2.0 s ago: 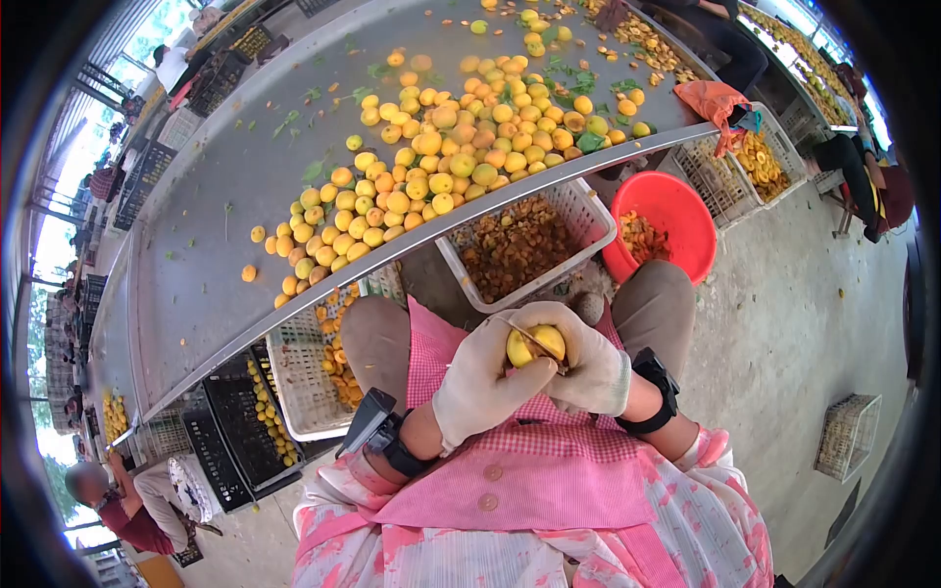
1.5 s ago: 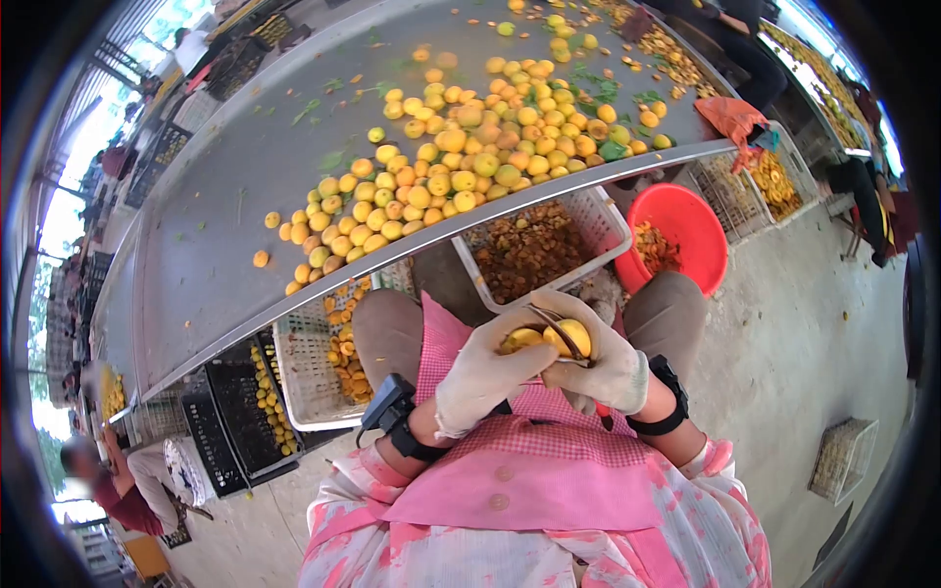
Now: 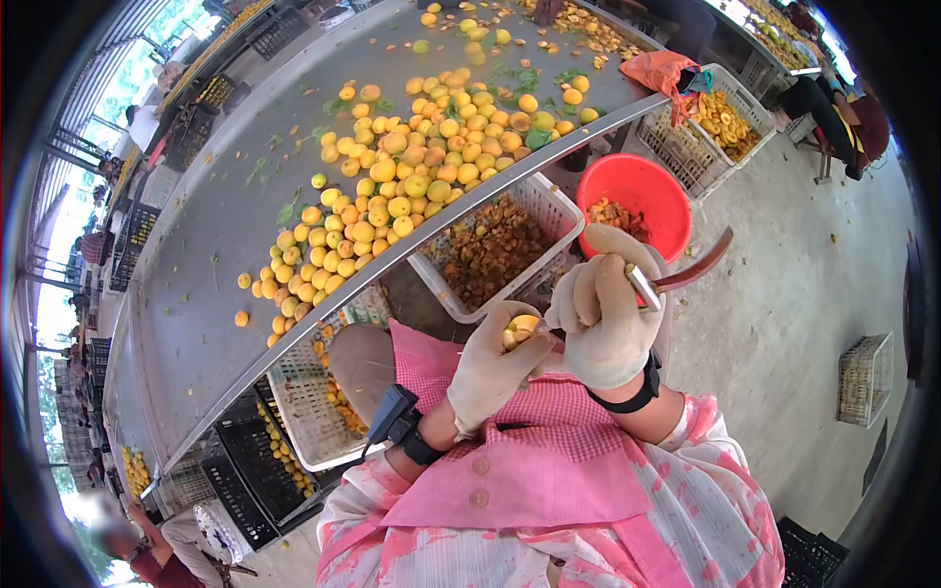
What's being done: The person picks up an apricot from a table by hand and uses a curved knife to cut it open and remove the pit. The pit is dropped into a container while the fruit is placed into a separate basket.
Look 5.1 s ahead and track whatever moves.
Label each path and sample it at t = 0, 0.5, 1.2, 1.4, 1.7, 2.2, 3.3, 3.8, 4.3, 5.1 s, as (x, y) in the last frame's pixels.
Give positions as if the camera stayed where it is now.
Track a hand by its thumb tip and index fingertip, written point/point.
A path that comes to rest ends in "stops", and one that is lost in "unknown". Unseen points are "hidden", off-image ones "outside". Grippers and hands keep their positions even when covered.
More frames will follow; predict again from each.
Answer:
curved knife with red handle: (644, 288) (629, 341) (604, 312) (602, 269) (602, 251) (595, 255) (594, 271) (602, 248) (602, 271) (596, 276)
yellow apricot: (519, 331) (519, 334) (516, 339) (517, 340) (517, 351) (526, 364) (522, 366) (483, 324) (350, 327) hidden
left hand: (547, 338)/(537, 321) (548, 341)/(537, 322) (537, 344)/(525, 327) (540, 347)/(526, 331) (549, 360)/(534, 345) (552, 375)/(541, 350) (534, 369)/(539, 348) (467, 295)/(496, 308) (351, 323)/(346, 311) (384, 177)/(370, 162)
right hand: (604, 259)/(589, 229) (576, 313)/(565, 284) (548, 291)/(528, 268) (568, 251)/(537, 236) (576, 234)/(543, 227) (572, 241)/(545, 237) (567, 256)/(536, 249) (573, 224)/(554, 210) (579, 252)/(561, 247) (571, 262)/(556, 263)

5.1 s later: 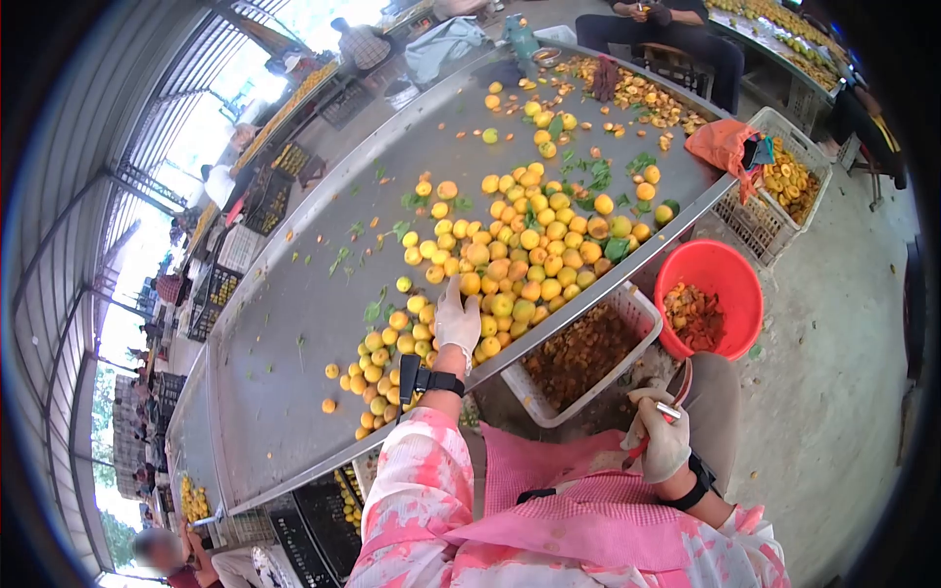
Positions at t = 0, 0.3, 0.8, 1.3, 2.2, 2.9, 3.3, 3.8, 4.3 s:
curved knife with red handle: (668, 412) (680, 405) (641, 410) (621, 444) (602, 496) (608, 478) stops
orange-yellow apricot: hidden (469, 281) (563, 396) (576, 463) (568, 501) (579, 490) (571, 472) (566, 471) (577, 472)
left hand: (470, 297)/(454, 279) (480, 287)/(465, 271) (573, 411)/(563, 373) (583, 486)/(577, 443) (564, 526)/(580, 469) (587, 506)/(589, 469) (579, 491)/(575, 446) (559, 491)/(578, 450) (581, 493)/(589, 451)
right hand: (646, 400)/(632, 399) (660, 395)/(646, 393) (615, 416)/(612, 383) (599, 448)/(581, 434) (587, 512)/(594, 454) (599, 495)/(598, 442) (611, 468)/(580, 446) (593, 493)/(593, 442) (590, 494)/(600, 439)

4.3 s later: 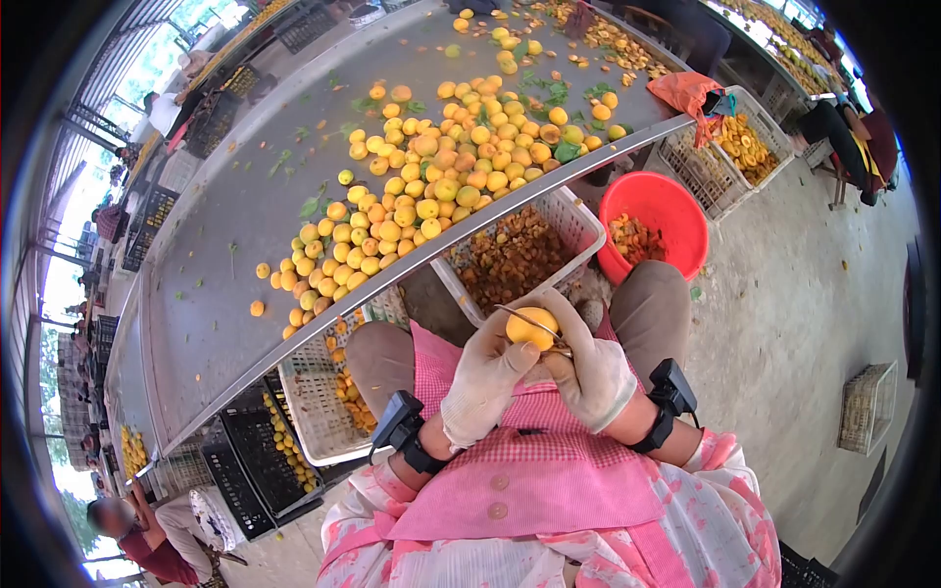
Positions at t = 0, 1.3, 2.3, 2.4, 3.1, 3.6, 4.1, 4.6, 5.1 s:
curved knife with red handle: (560, 343) (561, 340) (565, 346) (564, 347) (543, 348) (545, 368) (555, 376) (543, 368) (581, 330)
orange-yellow apricot: (531, 329) (530, 325) (531, 330) (531, 328) (517, 334) (518, 353) (531, 368) (508, 354) (323, 377)
left hand: (539, 347)/(542, 309) (544, 341)/(523, 294) (541, 354)/(527, 300) (545, 355)/(529, 303) (540, 348)/(515, 322) (537, 362)/(524, 336) (527, 382)/(532, 359) (512, 363)/(517, 347) (340, 372)/(323, 362)
right hand: (545, 362)/(555, 293) (542, 356)/(555, 287) (543, 362)/(548, 294) (540, 361)/(547, 296) (527, 366)/(519, 299) (515, 385)/(499, 333) (534, 398)/(511, 349) (531, 387)/(506, 320) (565, 335)/(544, 334)

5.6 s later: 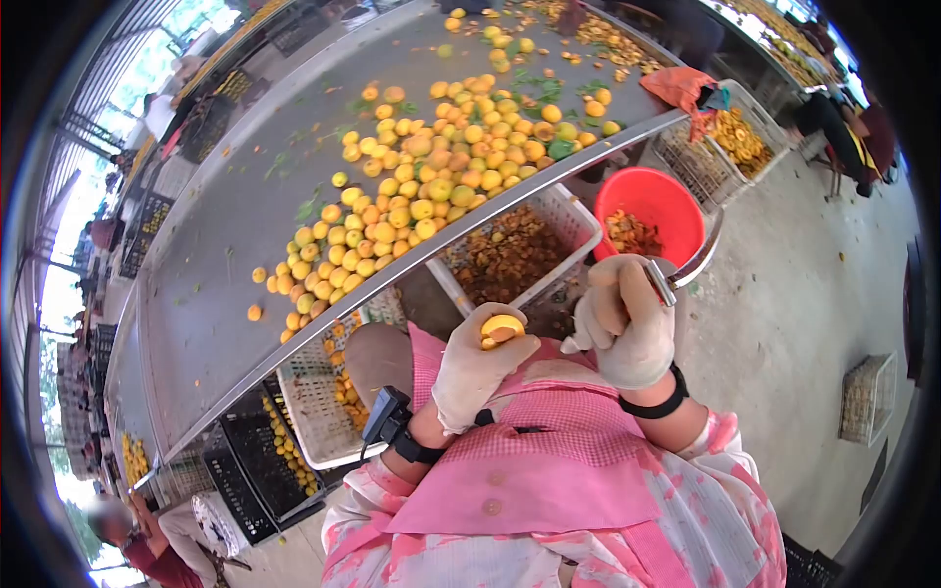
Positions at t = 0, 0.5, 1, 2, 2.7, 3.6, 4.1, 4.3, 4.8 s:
curved knife with red handle: (662, 285) (660, 331) (657, 321) (557, 300) (645, 283) (570, 341) (607, 323) (595, 336) (590, 280)
orange-yellow apricot: (501, 331) (538, 344) (538, 340) (485, 321) (506, 342) (518, 351) (525, 355) stops
left hand: (530, 343)/(521, 323) (574, 355)/(558, 338) (556, 354)/(548, 334) (485, 322)/(491, 300) (538, 351)/(525, 338) (544, 361)/(537, 332) (557, 364)/(541, 342) (550, 367)/(539, 341) (559, 368)/(545, 350)
right hand: (627, 266)/(594, 279) (621, 309)/(592, 338) (585, 325)/(580, 311) (529, 305)/(523, 301) (598, 268)/(581, 257) (528, 328)/(510, 302) (550, 318)/(541, 309) (538, 329)/(524, 309) (560, 268)/(541, 261)

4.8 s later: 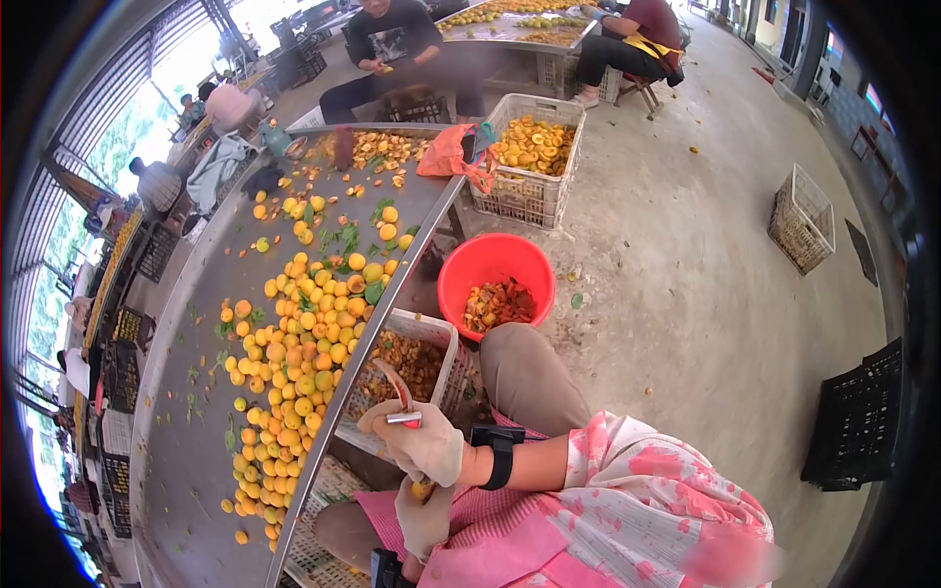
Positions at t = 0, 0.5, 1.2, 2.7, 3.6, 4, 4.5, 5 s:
curved knife with red handle: (406, 417) (410, 409) (414, 391) (400, 423) (431, 392) (430, 393) (388, 428) (395, 456)
orange-yellow apricot: (422, 487) (433, 489) (425, 490) (297, 545) hidden hidden hidden hidden
greenish-yellow apricot: hidden hidden hidden hidden hidden (261, 371) (360, 457) (380, 483)
left hand: (449, 478)/(435, 469) (458, 479)/(447, 467) (450, 486)/(430, 472) (293, 548)/(293, 539) (277, 347)/(262, 336) (261, 366)/(264, 362) (365, 463)/(351, 440) (392, 491)/(367, 468)
right hand: (375, 427)/(363, 428) (382, 422)/(370, 422) (391, 392)/(373, 403) (391, 433)/(388, 425) (422, 403)/(414, 403) (419, 399)/(411, 404) (374, 450)/(374, 417) (392, 485)/(376, 450)

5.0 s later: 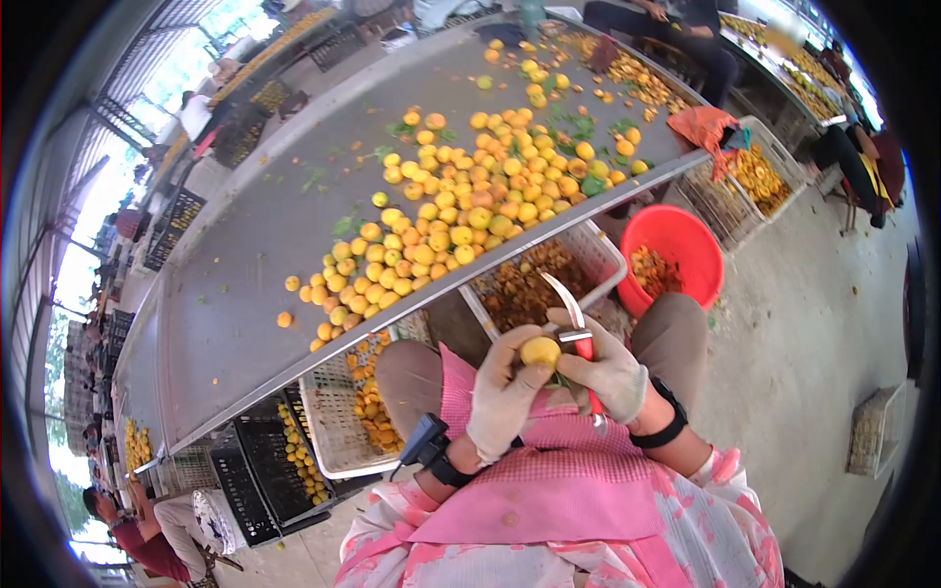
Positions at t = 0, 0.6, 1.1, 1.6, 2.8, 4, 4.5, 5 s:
curved knife with red handle: (579, 337) (583, 344) (583, 348) (594, 345) (588, 368) (585, 355) (611, 349) (593, 368)
greenish-yellow apricot: (540, 353) (549, 366) (544, 373) (538, 367) (558, 369) (557, 359) (532, 343) (555, 351)
left hand: (547, 368)/(536, 331) (556, 383)/(546, 341) (554, 386)/(541, 351) (547, 379)/(538, 348) (561, 387)/(562, 345) (570, 376)/(557, 336) (541, 354)/(534, 322) (551, 366)/(559, 333)
right hand: (563, 363)/(557, 319) (578, 377)/(553, 331) (576, 380)/(550, 334) (583, 369)/(570, 332) (585, 380)/(575, 332) (594, 349)/(567, 340) (626, 331)/(575, 328) (591, 375)/(588, 329)

